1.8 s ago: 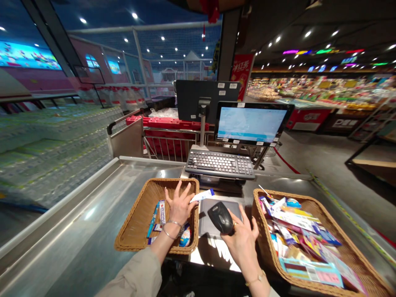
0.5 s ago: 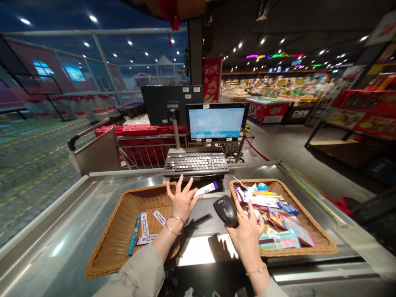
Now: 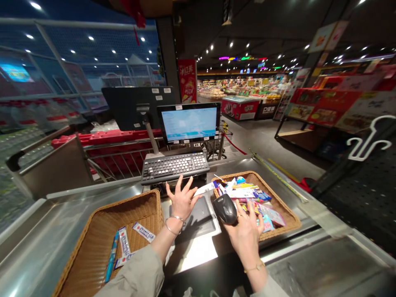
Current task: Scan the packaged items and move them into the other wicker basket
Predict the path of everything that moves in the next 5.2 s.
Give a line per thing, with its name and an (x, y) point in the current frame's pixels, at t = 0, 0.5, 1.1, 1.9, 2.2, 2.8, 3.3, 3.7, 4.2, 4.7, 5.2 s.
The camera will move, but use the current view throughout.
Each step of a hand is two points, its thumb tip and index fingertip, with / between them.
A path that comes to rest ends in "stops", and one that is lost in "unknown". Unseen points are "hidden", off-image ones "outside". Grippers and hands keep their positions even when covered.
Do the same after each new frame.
black barcode scanner: (225, 209) (241, 209) (263, 211) (267, 212) (250, 207) (210, 206) (180, 216) (172, 222) (173, 225) (177, 223) (178, 222)
white and purple candy stick: (204, 190) (221, 187) (231, 184) (244, 190) (239, 196) stops
egg-shaped chocolate candy: (151, 258) (151, 258) (151, 258) (151, 258) (151, 258) (151, 258) (151, 258) (151, 258) (151, 258) (154, 257) (145, 252)
left hand: (200, 194)/(198, 189) (216, 192)/(215, 188) (236, 194)/(234, 190) (238, 189)/(238, 181) (229, 189)/(228, 179) (179, 202)/(178, 191) (136, 225)/(138, 214) (127, 238)/(133, 223) (148, 252)/(151, 237) (161, 263)/(159, 251) (146, 266)/(152, 247)
right hand: (228, 217)/(230, 209) (240, 216)/(245, 209) (264, 219)/(268, 212) (268, 219)/(272, 214) (250, 213)/(254, 208) (214, 215)/(213, 206) (185, 225)/(185, 221) (176, 230)/(178, 227) (176, 233)/(179, 230) (179, 232)/(182, 226) (181, 231)/(183, 226)

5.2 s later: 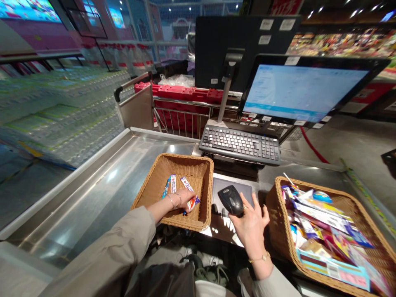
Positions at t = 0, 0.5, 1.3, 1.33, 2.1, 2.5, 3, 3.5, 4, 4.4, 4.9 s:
black barcode scanner: (231, 200) (231, 200) (232, 201) (233, 201) (237, 201) (240, 202) (246, 203) (246, 204) (245, 205) (250, 209) (256, 212)
egg-shaped chocolate candy: (190, 204) (181, 189) (178, 188) (179, 188) (201, 174) (215, 176) (225, 176) (228, 177) (231, 179) (237, 179) (243, 180)
left hand: (188, 214)/(194, 202) (177, 198)/(185, 188) (176, 196)/(180, 184) (177, 195)/(181, 184) (199, 180)/(202, 163) (213, 180)/(216, 167) (221, 181)/(225, 170) (224, 182)/(228, 171) (226, 181)/(231, 172) (232, 182)/(237, 173) (239, 183)/(243, 173)
right hand: (234, 211)/(235, 207) (233, 211)/(234, 205) (235, 211)/(235, 208) (236, 211)/(236, 208) (240, 212)/(241, 204) (245, 214)/(244, 206) (250, 216)/(249, 208) (250, 217)/(249, 210) (252, 218)/(249, 212) (259, 221)/(255, 220) (261, 223)/(259, 216)

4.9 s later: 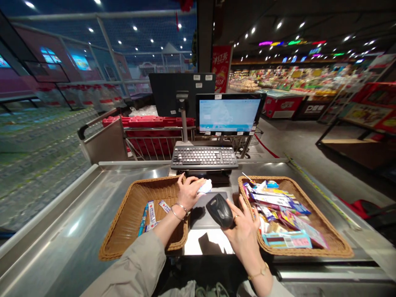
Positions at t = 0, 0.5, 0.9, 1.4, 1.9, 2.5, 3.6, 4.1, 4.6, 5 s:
black barcode scanner: (220, 211) (226, 210) (245, 211) (273, 218) (305, 233) (311, 240) (242, 204) (214, 201) (199, 201) (200, 203)
egg-shaped chocolate candy: (205, 186) (208, 184) (224, 182) (247, 187) (266, 200) (265, 212) hidden (261, 212) stops
left hand: (205, 191)/(207, 181) (208, 190)/(209, 180) (225, 190)/(227, 178) (248, 194)/(252, 182) (268, 207)/(272, 197) (267, 214)/(276, 202) (210, 195)/(211, 180) (177, 196)/(179, 186) (158, 206)/(160, 195) (159, 224)/(158, 218)
right hand: (225, 220)/(223, 214) (232, 221)/(229, 209) (249, 220)/(250, 211) (273, 226)/(278, 218) (305, 242)/(307, 237) (312, 249)/(314, 244) (244, 214)/(244, 205) (217, 211)/(217, 202) (201, 211)/(201, 205) (201, 210)/(202, 207)

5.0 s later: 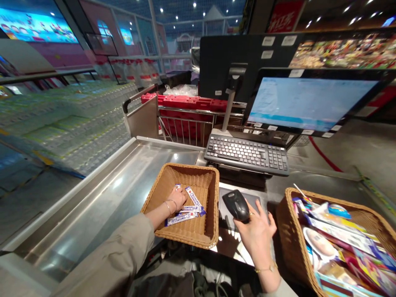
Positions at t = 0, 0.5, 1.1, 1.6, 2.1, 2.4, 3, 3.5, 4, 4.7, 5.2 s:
black barcode scanner: (236, 206) (240, 209) (242, 210) (244, 212) (244, 213) (245, 212) (245, 211) (243, 212) (248, 216) (261, 220) (288, 231)
white and purple candy stick: (190, 209) (193, 208) (196, 203) (196, 205) (199, 195) (200, 190) (207, 180) (224, 185) (231, 188) (242, 188) (264, 195)
left hand: (185, 209)/(184, 203) (184, 208)/(184, 204) (187, 206)/(189, 197) (189, 207)/(190, 199) (193, 197)/(192, 192) (192, 190)/(194, 184) (195, 183)/(197, 175) (210, 188)/(212, 179) (216, 189)/(219, 181) (228, 189)/(229, 181) (246, 194)/(248, 187)
right hand: (238, 215)/(238, 212) (240, 217)/(242, 214) (243, 219)/(243, 216) (246, 223)/(247, 217) (246, 223)/(246, 218) (247, 224)/(247, 218) (249, 225)/(247, 216) (250, 227)/(246, 219) (255, 232)/(251, 222) (267, 238)/(264, 223) (295, 250)/(294, 234)

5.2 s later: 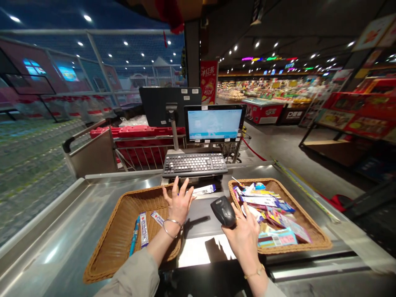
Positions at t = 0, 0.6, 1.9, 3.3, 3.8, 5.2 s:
black barcode scanner: (223, 211) (255, 212) (311, 225) (209, 206) (192, 209) (203, 205)
white and purple candy stick: (204, 191) (228, 189) (276, 201) (271, 201) stops
left hand: (194, 195)/(195, 189) (222, 193)/(222, 186) (273, 203)/(277, 193) (183, 205)/(178, 193) (156, 214)/(153, 203) (144, 220)/(144, 223)
right hand: (228, 223)/(227, 211) (254, 221)/(260, 213) (310, 231)/(314, 228) (211, 216)/(214, 207) (194, 218)/(196, 212) (204, 214)/(207, 209)

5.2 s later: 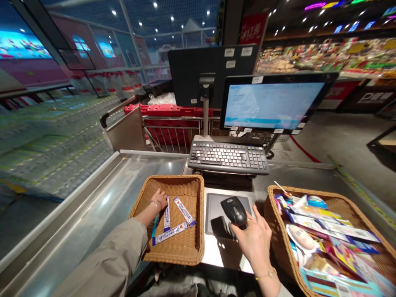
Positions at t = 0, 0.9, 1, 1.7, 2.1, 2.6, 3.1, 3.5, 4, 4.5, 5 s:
black barcode scanner: (235, 211) (233, 215) (234, 216) (238, 225) (235, 228) (231, 230) (229, 230) (228, 229) (228, 230) (241, 227) (263, 231)
blue snack stick: (156, 223) (160, 217) (162, 215) (183, 198) (195, 202) (204, 205) (207, 203) (207, 202) (209, 201) (219, 200) (240, 202)
left hand: (166, 204)/(167, 207) (160, 202)/(159, 203) (159, 202)/(158, 202) (171, 203)/(172, 200) (185, 207)/(184, 203) (196, 211)/(194, 206) (198, 211)/(197, 205) (199, 210)/(197, 206) (201, 210)/(199, 205) (209, 208)/(207, 202) (227, 206)/(225, 201)
right hand: (235, 223)/(238, 216) (235, 228)/(237, 219) (236, 230)/(238, 220) (241, 240)/(242, 228) (241, 245)/(239, 234) (237, 247)/(234, 235) (235, 247)/(231, 237) (234, 246)/(231, 238) (234, 247)/(231, 240) (248, 245)/(244, 233) (270, 249)/(266, 236)

